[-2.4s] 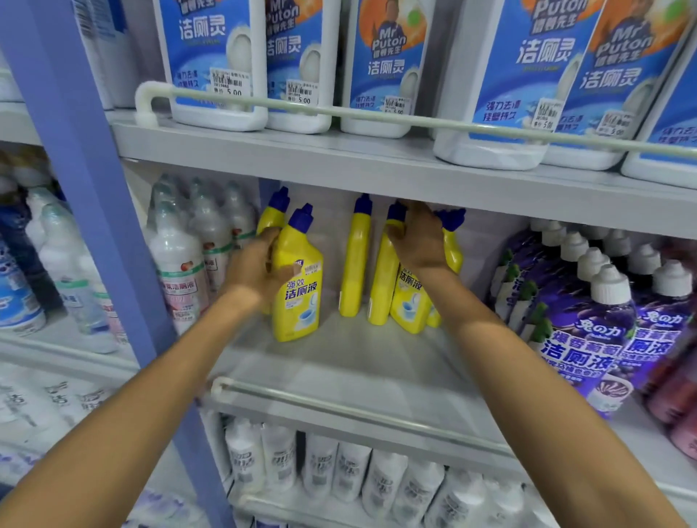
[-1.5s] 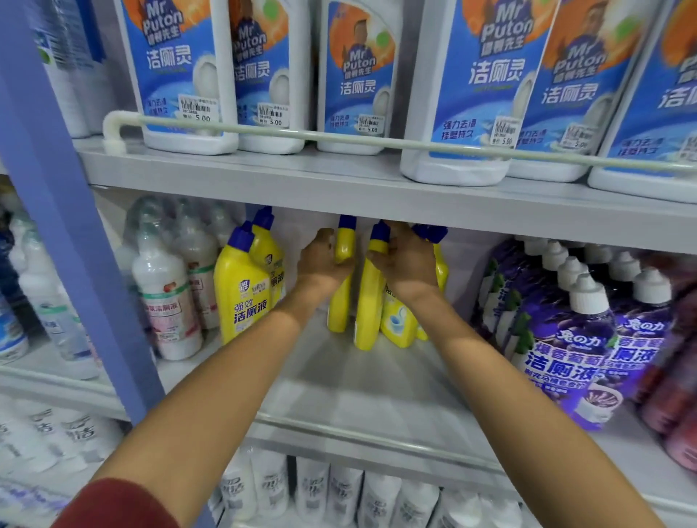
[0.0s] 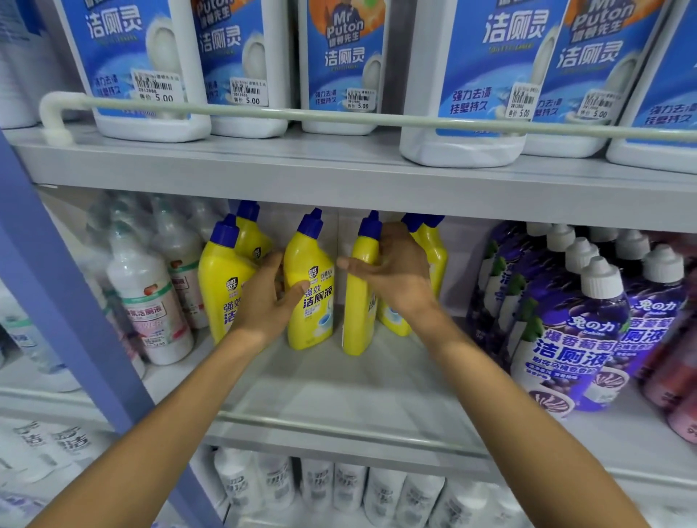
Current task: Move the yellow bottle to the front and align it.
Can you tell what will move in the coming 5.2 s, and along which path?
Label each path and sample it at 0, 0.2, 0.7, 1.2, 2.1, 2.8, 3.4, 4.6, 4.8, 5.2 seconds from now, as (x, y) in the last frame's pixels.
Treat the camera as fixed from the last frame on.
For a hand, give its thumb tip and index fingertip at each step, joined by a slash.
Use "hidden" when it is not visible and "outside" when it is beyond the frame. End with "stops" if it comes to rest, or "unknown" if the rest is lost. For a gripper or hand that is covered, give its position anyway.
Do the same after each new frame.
yellow bottle with blue cap: (309, 285) (310, 283) (312, 271) (324, 265) (324, 266) (328, 268) (329, 234) stops
yellow bottle with blue cap: (360, 288) (361, 286) (357, 273) (368, 268) (367, 269) (374, 271) (370, 237) stops
yellow bottle with blue cap: (396, 310) (396, 310) (396, 310) (396, 310) (396, 310) (396, 310) (396, 310) (363, 318) (343, 311) (329, 301)
yellow bottle with blue cap: (432, 261) (432, 261) (432, 261) (432, 261) (432, 261) (432, 261) (451, 281) (405, 321) (389, 321) (382, 301)
left hand: (311, 281)/(299, 261) (315, 282)/(300, 260) (312, 273)/(298, 261) (320, 267)/(307, 250) (325, 273)/(316, 261) (322, 276)/(320, 262) (416, 255)/(400, 219) (381, 251)/(376, 225) (363, 270)/(355, 232) (347, 278)/(325, 239)
right hand: (339, 262)/(368, 244) (345, 283)/(362, 257) (332, 257)/(375, 230) (363, 253)/(389, 236) (369, 256)/(390, 246) (374, 262)/(390, 250) (444, 253)/(469, 238) (418, 257)/(424, 241) (390, 276)/(407, 247) (387, 283)/(393, 259)

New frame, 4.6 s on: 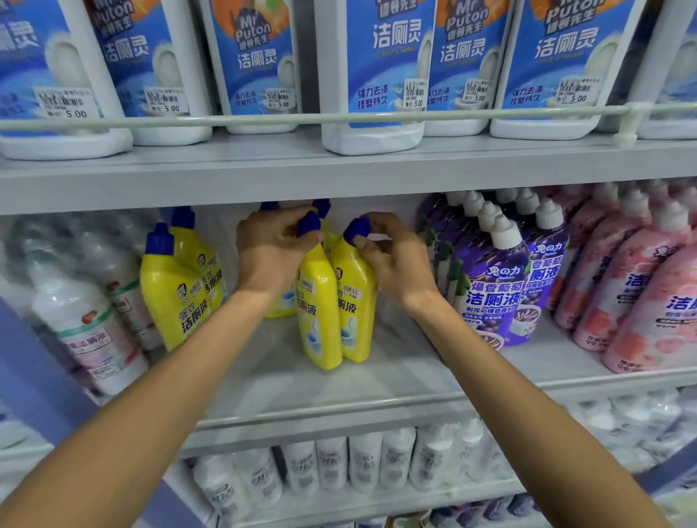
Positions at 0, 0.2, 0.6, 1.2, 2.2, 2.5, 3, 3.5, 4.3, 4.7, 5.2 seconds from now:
yellow bottle with blue cap: (174, 294) (174, 294) (174, 294) (174, 294) (174, 294) (174, 294) (174, 294) (180, 306) (221, 319) (281, 302) (274, 286)
yellow bottle with blue cap: (203, 265) (203, 265) (203, 265) (203, 265) (203, 265) (203, 265) (203, 265) (205, 273) (280, 303) (336, 293) (326, 283)
yellow bottle with blue cap: (318, 302) (297, 299) (282, 292) (271, 274) (277, 270) (272, 272) (230, 287) (230, 287) (230, 287) (230, 287) hidden
yellow bottle with blue cap: (354, 295) (342, 297) (333, 283) (320, 272) (325, 272) (325, 269) (326, 262) (326, 262) (326, 262) (326, 262) hidden
left hand: (324, 238)/(316, 215) (311, 259)/(297, 224) (297, 269)/(269, 236) (285, 289)/(258, 280) (290, 284)/(271, 267) (283, 288)/(263, 265) (208, 329)/(169, 288) (187, 293)/(160, 286) (219, 310)/(204, 291) (279, 309)/(264, 287) (268, 292)/(258, 270)
right hand: (358, 238)/(362, 223) (337, 260)/(348, 231) (335, 267)/(337, 245) (326, 278)/(335, 244) (335, 263)/(337, 240) (336, 265)/(348, 235) (258, 283)/(263, 249) (173, 236)/(192, 231) (270, 235)/(285, 233) (329, 293)/(347, 257) (325, 285)/(344, 246)

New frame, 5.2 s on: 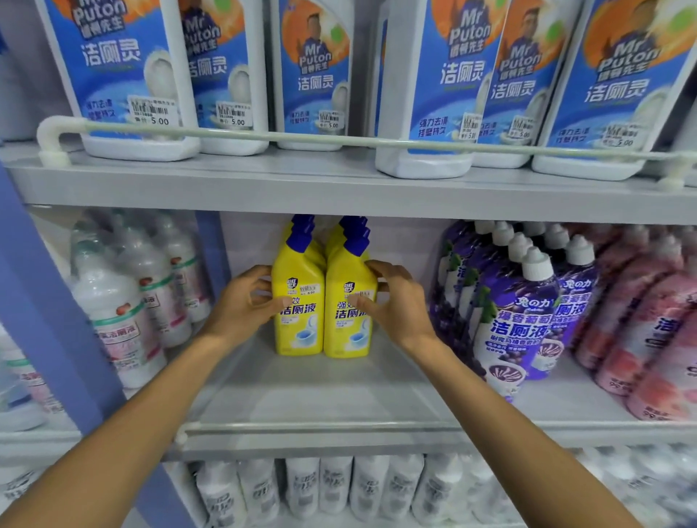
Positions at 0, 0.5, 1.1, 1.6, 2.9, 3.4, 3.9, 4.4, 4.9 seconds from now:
left hand: (294, 302)/(285, 279) (299, 303)/(287, 290) (299, 314)/(287, 292) (296, 313)/(289, 292) (304, 216)/(297, 216) unknown
right hand: (350, 300)/(371, 263) (343, 298)/(364, 265) (344, 298)/(368, 266) (347, 301)/(366, 269) (364, 231)/(363, 237) (352, 211)/(355, 217) (371, 221)/(370, 225) (349, 289)/(364, 268) (525, 304)/(511, 270)

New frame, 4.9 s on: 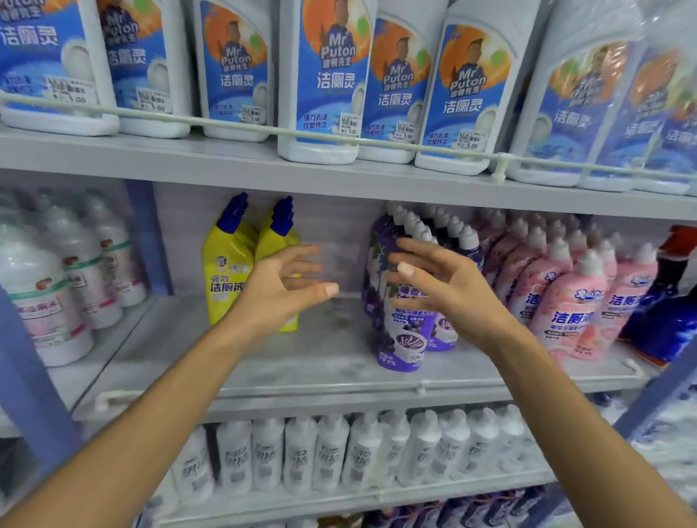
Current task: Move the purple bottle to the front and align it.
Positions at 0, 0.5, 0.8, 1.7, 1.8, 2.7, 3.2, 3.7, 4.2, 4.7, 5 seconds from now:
left hand: (338, 294)/(322, 254) (421, 293)/(412, 267) (432, 290)/(416, 268) (405, 233)/(408, 234) (404, 235)/(408, 235) (405, 198)/(398, 209) (392, 205)/(391, 207) (433, 296)/(414, 270) (416, 294)/(403, 263) (505, 289)/(483, 251) (604, 297)/(570, 262)
right hand: (405, 271)/(401, 246) (473, 258)/(474, 253) (465, 261)/(467, 246) (461, 233)/(455, 238) (461, 234)/(454, 239) (442, 205)/(451, 215) (440, 211)/(438, 214) (474, 257)/(470, 248) (473, 261)/(471, 253) (614, 277)/(592, 251) (694, 276)/(672, 253)

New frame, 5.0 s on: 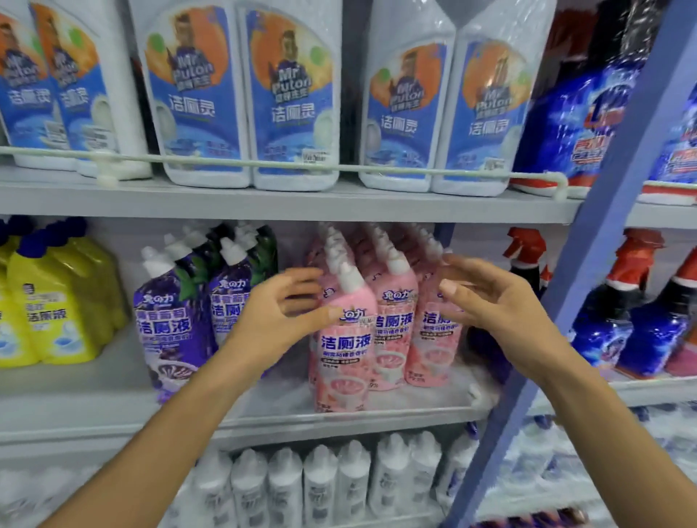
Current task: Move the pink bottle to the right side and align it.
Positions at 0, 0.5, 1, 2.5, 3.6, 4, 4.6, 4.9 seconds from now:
left hand: (338, 318)/(324, 276) (349, 327)/(345, 292) (340, 319)/(338, 286) (331, 233)/(330, 241) (334, 222)/(327, 229) (331, 213)/(327, 218) (316, 226)/(317, 226) (332, 297)/(327, 282)
right hand: (448, 289)/(445, 260) (447, 288)/(456, 270) (444, 286)/(450, 272) (414, 231)/(423, 246) (409, 213)/(410, 225) (402, 215)/(407, 227) (438, 223)/(437, 227) (442, 267)/(445, 262)

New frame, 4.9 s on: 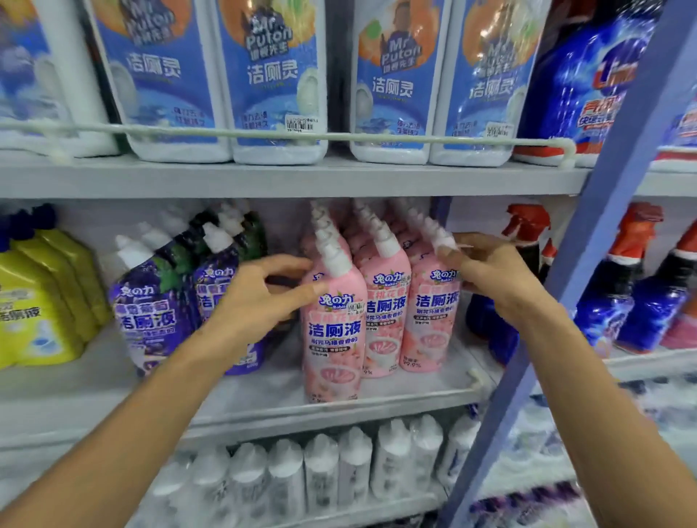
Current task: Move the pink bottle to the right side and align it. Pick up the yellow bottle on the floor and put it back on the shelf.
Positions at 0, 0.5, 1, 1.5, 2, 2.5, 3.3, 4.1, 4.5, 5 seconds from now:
left hand: (325, 282)/(319, 266) (331, 305)/(322, 279) (248, 478)/(228, 405) outside unknown
right hand: (440, 247)/(443, 242) (443, 256)/(448, 245) (424, 398)/(414, 362) outside outside outside outside outside outside outside

